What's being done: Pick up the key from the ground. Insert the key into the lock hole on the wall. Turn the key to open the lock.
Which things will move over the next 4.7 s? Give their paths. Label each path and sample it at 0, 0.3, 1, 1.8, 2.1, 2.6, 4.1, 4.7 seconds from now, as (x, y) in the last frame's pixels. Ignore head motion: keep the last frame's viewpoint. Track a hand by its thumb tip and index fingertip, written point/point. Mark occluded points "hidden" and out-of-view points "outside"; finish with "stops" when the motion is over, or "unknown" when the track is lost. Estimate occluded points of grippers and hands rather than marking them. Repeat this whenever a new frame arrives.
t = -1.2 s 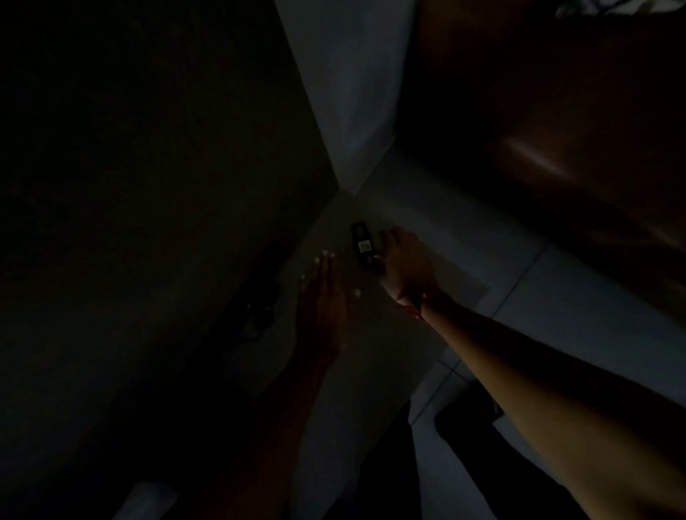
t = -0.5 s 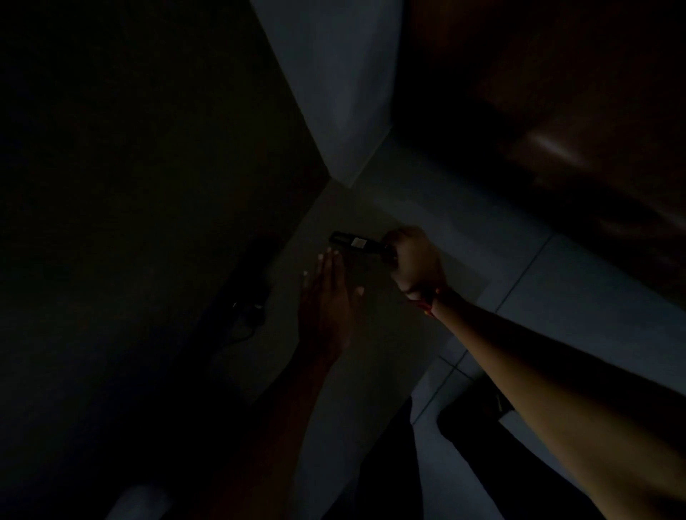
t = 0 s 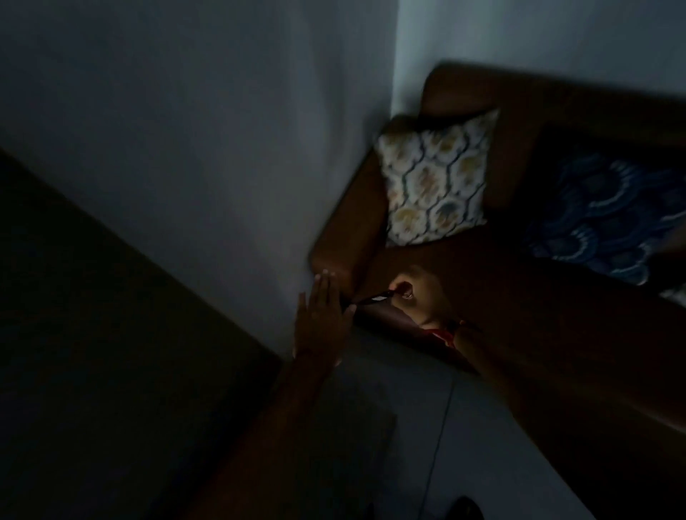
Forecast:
key with black tag: (378, 298) (529, 159) hidden hidden hidden outside outside outside
left hand: (350, 303)/(330, 273) (518, 141)/(494, 86) unknown
right hand: (395, 296)/(395, 292) (652, 123)/(625, 130) unknown

